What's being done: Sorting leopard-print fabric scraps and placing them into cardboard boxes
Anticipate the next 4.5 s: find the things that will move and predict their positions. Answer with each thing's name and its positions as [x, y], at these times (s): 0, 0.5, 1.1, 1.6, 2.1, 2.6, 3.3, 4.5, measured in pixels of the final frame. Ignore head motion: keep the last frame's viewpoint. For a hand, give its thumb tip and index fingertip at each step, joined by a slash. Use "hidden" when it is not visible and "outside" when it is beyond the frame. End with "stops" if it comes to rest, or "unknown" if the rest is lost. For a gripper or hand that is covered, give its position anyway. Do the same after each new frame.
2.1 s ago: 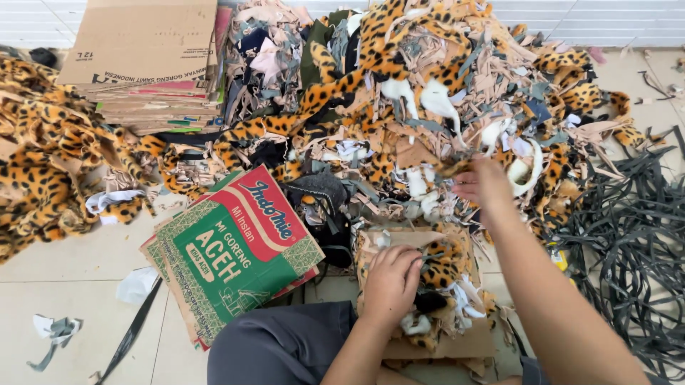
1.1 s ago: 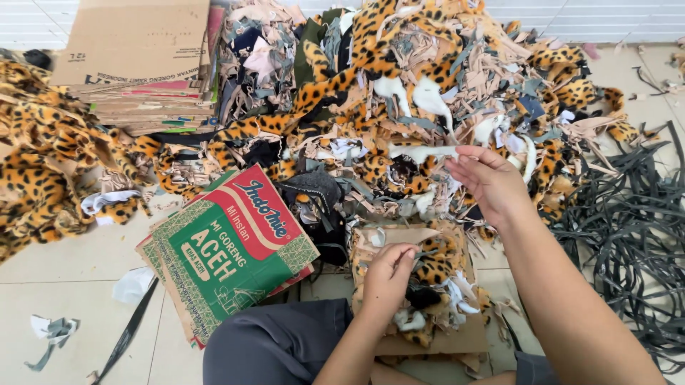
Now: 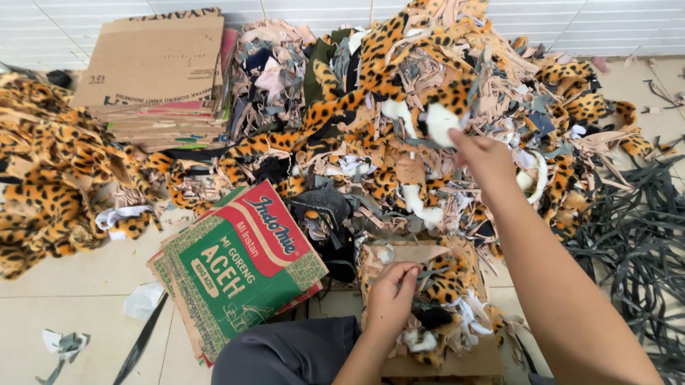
long white fur scrap: [442, 125] [456, 162] [452, 150] stops
oblong leopard-print scrap: [454, 96] [454, 96] [483, 120] [530, 117] [484, 232] [476, 224] [472, 262] [425, 267]
left hand: [413, 270]/[422, 268] [413, 276]/[422, 273] [412, 273]/[420, 272] [394, 268]/[406, 269] [430, 263]/[435, 250] [451, 222]/[440, 214] [420, 254]/[424, 228] [427, 295]/[413, 263]
right hand: [450, 136]/[451, 156] [477, 199]/[474, 189] [481, 112]/[492, 102] [560, 83]/[562, 71] [510, 191]/[495, 185] [511, 209]/[539, 186] [471, 236]/[472, 218] [415, 280]/[421, 253]

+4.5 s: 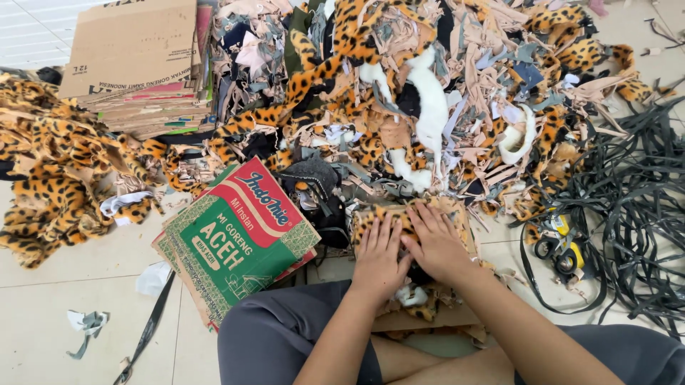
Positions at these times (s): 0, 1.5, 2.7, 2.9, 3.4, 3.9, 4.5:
oblong leopard-print scrap: [398, 217] [385, 230] stops
forked leopard-print scrap: hidden hidden [493, 204] [481, 235] [419, 269] [412, 266] [419, 265]
left hand: [413, 250]/[399, 221] [429, 236]/[426, 224] [421, 208]/[450, 205] [445, 236]/[442, 220] [370, 266]/[365, 257] [359, 266]/[363, 253] [381, 261]/[377, 250]
right hand: [402, 238]/[408, 212] [457, 176]/[462, 167] [509, 206]/[509, 184] [508, 239]/[486, 197] [450, 272]/[434, 249] [437, 271]/[421, 247] [430, 280]/[425, 256]

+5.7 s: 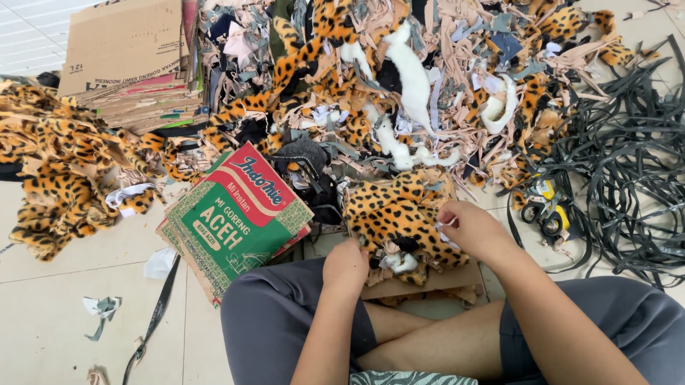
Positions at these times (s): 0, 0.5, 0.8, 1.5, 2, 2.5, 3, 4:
long white fur scrap: [412, 79] [412, 79] [407, 76] [401, 90] stops
forked leopard-print scrap: [405, 222] [405, 213] [412, 208] [412, 208] [412, 208] [412, 208] hidden hidden
narrow leopard-print scrap: hidden hidden hidden [395, 23] [459, 76] [433, 227] [412, 254] [417, 261]
left hand: [366, 251]/[360, 256] [378, 218]/[370, 224] [419, 175]/[418, 174] [399, 142]/[401, 140] [450, 129]/[402, 96] [429, 215]/[457, 186] [380, 260]/[375, 245] [380, 215]/[384, 218]
right hand: [443, 231]/[441, 222] [422, 178]/[417, 170] [410, 90]/[425, 79] [410, 6]/outside [473, 37]/[474, 23] [458, 184]/[429, 182] [429, 251]/[427, 234] [405, 197]/[403, 201]

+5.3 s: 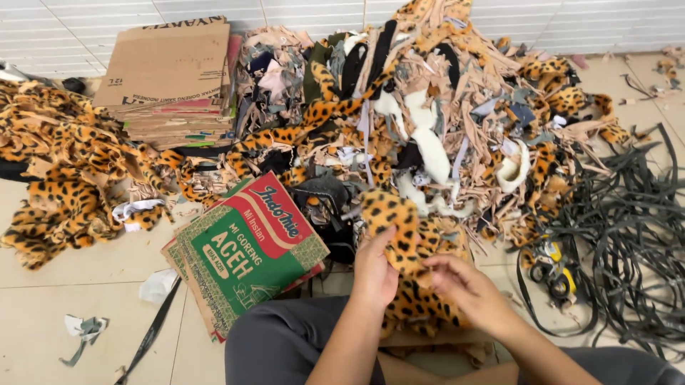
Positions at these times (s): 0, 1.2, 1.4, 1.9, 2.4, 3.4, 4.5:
wide leopard-print scrap: [398, 233] [449, 252] [453, 252] [450, 277] [453, 274] [420, 273] [420, 273]
green Indomie Aceh cardboard sheet: [248, 250] [248, 250] [248, 250] [248, 250] [248, 250] [248, 250] [301, 194]
left hand: [394, 228]/[392, 219] [423, 274]/[426, 255] [433, 241]/[431, 221] [456, 235]/[457, 219] [483, 299]/[457, 257] [415, 261]/[404, 236] [329, 270]/[325, 269]
right hand: [433, 277]/[421, 264] [499, 241]/[499, 214] [497, 266]/[491, 231] [471, 312]/[480, 296] [445, 228]/[441, 225] [414, 257]/[420, 229] [398, 217]/[392, 198]

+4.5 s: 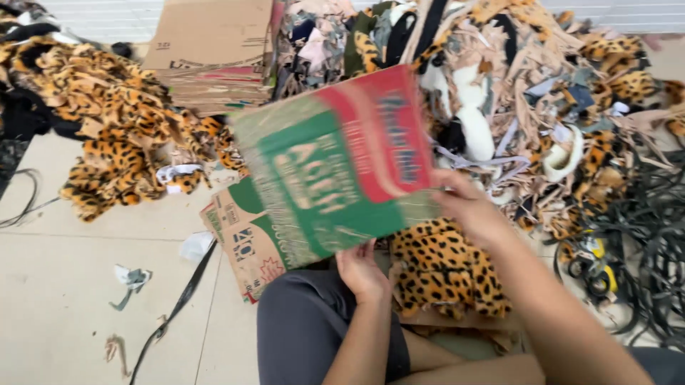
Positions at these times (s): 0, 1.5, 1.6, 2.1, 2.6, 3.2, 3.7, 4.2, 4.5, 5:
green Indomie Aceh cardboard sheet: [334, 166] [449, 262] [449, 265] [456, 262] stops
pointed dark denim scrap: [354, 167] [354, 167] [354, 167] [354, 167] [411, 155] [466, 249] [442, 213] [465, 212] stops
left hand: [356, 243]/[352, 242] [434, 278]/[445, 249] [434, 280]/[446, 251] [410, 221]/[409, 206] [393, 168]/[389, 146] [432, 238]/[423, 240] [403, 210]/[390, 202] [407, 243]/[408, 242] [375, 212]/[381, 213] [353, 204]/[362, 201]
right hand: [432, 194]/[427, 175] [478, 293]/[462, 238] [479, 295]/[462, 238] [485, 296]/[466, 240] [468, 245]/[462, 232] [484, 263]/[481, 240] [463, 226]/[473, 207] [398, 201]/[396, 200] [369, 193]/[370, 193] [370, 199]/[375, 198]

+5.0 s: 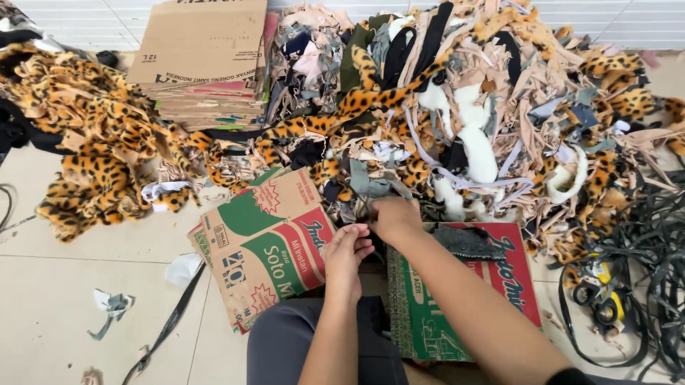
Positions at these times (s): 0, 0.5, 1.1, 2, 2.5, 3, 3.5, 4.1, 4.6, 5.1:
squarish dark denim scrap: [371, 237] [385, 219] [467, 288] [462, 299] [463, 297] [464, 297] [465, 297] [452, 308] [421, 309] [422, 319]
left hand: [355, 230]/[364, 227] [390, 232]/[386, 218] [457, 294]/[454, 276] [440, 295]/[433, 271] [471, 329]/[461, 298] [469, 330]/[460, 299] [471, 320]/[458, 297] [423, 290]/[415, 282] [403, 286]/[400, 279] [404, 291]/[396, 282]
right hand: [372, 223]/[377, 222] [409, 273]/[400, 271] [494, 291]/[482, 274] [496, 281]/[494, 274] [487, 302]/[481, 282] [492, 283]/[489, 279] [498, 283]/[497, 276] [491, 318]/[499, 328] [448, 334]/[453, 338] [450, 326]/[441, 307]

